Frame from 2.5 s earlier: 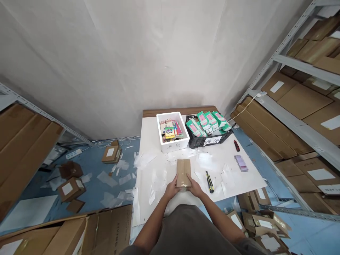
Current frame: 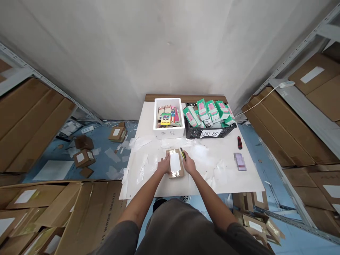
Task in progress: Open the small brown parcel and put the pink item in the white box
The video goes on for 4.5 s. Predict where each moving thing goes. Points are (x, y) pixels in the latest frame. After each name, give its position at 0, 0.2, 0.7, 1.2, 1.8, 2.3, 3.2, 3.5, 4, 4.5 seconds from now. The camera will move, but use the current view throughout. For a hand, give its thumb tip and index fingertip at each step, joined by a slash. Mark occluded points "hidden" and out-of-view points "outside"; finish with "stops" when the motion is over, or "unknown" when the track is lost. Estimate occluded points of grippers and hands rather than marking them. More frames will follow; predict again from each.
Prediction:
small brown cardboard parcel: (175, 163) (174, 164) (172, 164) (173, 163) (175, 164) (174, 165) (176, 167) (173, 170) stops
black and yellow utility knife: (184, 156) (174, 156) (172, 156) (173, 168) (175, 172) (176, 180) (193, 173) (191, 166) (191, 175) (192, 182)
left hand: (170, 177)/(171, 154) (170, 176)/(172, 154) (171, 177)/(172, 155) (170, 177)/(171, 155) (170, 177)/(172, 155) (170, 177)/(172, 155) (179, 183)/(183, 173) (179, 181)/(182, 174) (178, 183)/(181, 173) (178, 183)/(181, 168)
right hand: (184, 159)/(185, 151) (176, 159)/(175, 152) (173, 163)/(174, 154) (172, 177)/(175, 167) (172, 182)/(176, 169) (177, 190)/(178, 176) (185, 173)/(196, 166) (183, 170)/(190, 160) (191, 177)/(191, 178) (188, 180)/(192, 184)

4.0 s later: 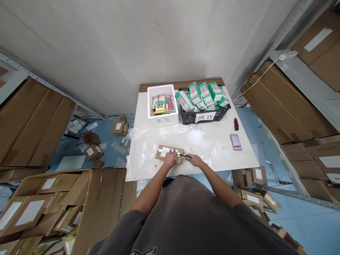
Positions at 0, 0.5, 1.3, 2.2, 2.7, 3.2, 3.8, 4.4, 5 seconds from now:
small brown cardboard parcel: (169, 154) (170, 154) (170, 154) (171, 155) (172, 155) (171, 155) (177, 153) (171, 156) (171, 156)
black and yellow utility knife: (185, 156) (186, 162) (188, 161) (188, 159) (192, 158) (190, 155) (188, 152) (187, 147) (187, 156)
left hand: (175, 164)/(177, 155) (175, 164)/(177, 152) (176, 155)/(173, 146) (177, 154)/(176, 147) (176, 153)/(175, 148) (175, 153)/(173, 148) (170, 165)/(178, 157) (178, 165)/(179, 157) (178, 165)/(178, 152)
right hand: (186, 158)/(187, 159) (183, 160)/(187, 165) (187, 161)/(187, 159) (187, 160)/(188, 156) (195, 160)/(197, 158) unknown

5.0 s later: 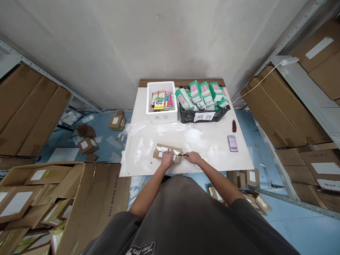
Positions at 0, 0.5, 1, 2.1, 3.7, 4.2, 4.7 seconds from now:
small brown cardboard parcel: (167, 154) (167, 153) (167, 153) (167, 154) (172, 153) (167, 152) (157, 145)
black and yellow utility knife: (184, 155) (184, 164) (185, 160) (194, 157) (181, 161) (182, 156) (170, 157)
left hand: (174, 163)/(175, 150) (174, 161)/(175, 150) (173, 155)/(172, 144) (173, 153)/(172, 146) (168, 155)/(162, 149) (166, 156)/(162, 151) (154, 150)/(153, 147)
right hand: (183, 157)/(187, 158) (182, 163)/(185, 168) (186, 160)/(185, 163) (192, 160)/(193, 158) (178, 157)/(176, 154) (176, 154)/(176, 153) (167, 154)/(167, 151)

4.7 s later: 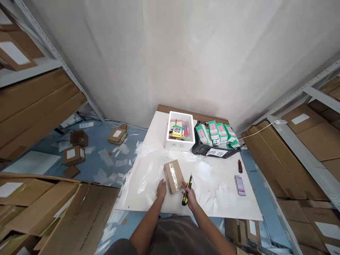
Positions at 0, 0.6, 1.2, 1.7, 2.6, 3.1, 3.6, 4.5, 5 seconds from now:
small brown cardboard parcel: (174, 176) (174, 176) (174, 176) (174, 176) (174, 174) (175, 176) (174, 176) (176, 178) (166, 180)
black and yellow utility knife: (187, 192) (180, 176) (177, 169) (177, 167) (177, 168) (178, 173) (179, 179) (189, 190) (183, 180)
left hand: (167, 179)/(164, 175) (172, 184)/(173, 166) (172, 184)/(173, 165) (172, 183)/(173, 165) (172, 183)/(173, 165) (173, 183)/(173, 165) (173, 183)/(173, 165) (175, 186)/(173, 172) (170, 189)/(175, 183)
right hand: (185, 189)/(183, 184) (176, 175)/(180, 169) (176, 168)/(178, 168) (176, 177)/(178, 168) (176, 168)/(178, 169) unknown

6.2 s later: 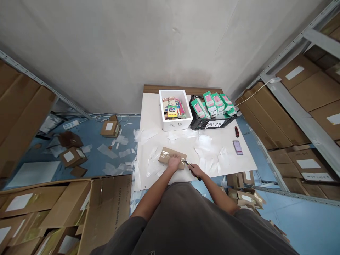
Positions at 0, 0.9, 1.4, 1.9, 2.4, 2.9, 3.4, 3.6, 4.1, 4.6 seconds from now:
black and yellow utility knife: (192, 169) (188, 167) (193, 163) (189, 165) (193, 154) (188, 157) (188, 162) (190, 163) (189, 162) (192, 169)
left hand: (177, 167)/(180, 158) (179, 160)/(179, 150) (178, 159)/(179, 152) (179, 159)/(176, 152) (178, 170)/(183, 163) (177, 169)/(180, 162) (176, 167)/(179, 158) (176, 168)/(179, 158) stops
right hand: (187, 165)/(190, 170) (189, 168)/(188, 167) (196, 165)/(197, 163) (182, 161)/(186, 160) (187, 155)/(191, 154) (184, 157)/(189, 156) (189, 165)/(192, 166) (189, 166)/(193, 167) (188, 165)/(192, 166) (188, 168)/(193, 173)

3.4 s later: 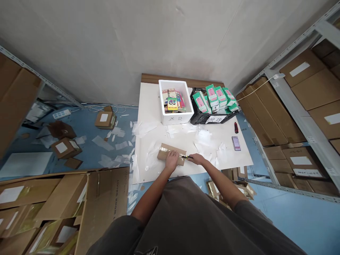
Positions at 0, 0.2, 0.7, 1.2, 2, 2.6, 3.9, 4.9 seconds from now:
small brown cardboard parcel: (172, 154) (172, 155) (172, 154) (172, 155) (172, 154) (171, 155) (171, 156) (179, 151)
black and yellow utility knife: (188, 157) (189, 158) (188, 157) (191, 164) (190, 160) (188, 154) (198, 159) (199, 158)
left hand: (175, 161)/(179, 153) (175, 162)/(178, 153) (175, 165)/(180, 153) (174, 164)/(180, 154) (175, 163)/(180, 153) (175, 162)/(178, 156) (176, 153)/(175, 148) (177, 151)/(173, 148)
right hand: (188, 160)/(191, 161) (188, 160)/(192, 162) (188, 160)/(192, 161) (187, 163)/(192, 168) (187, 157)/(190, 162) (183, 154)/(186, 155) (196, 161)/(197, 160) (183, 151)/(187, 146)

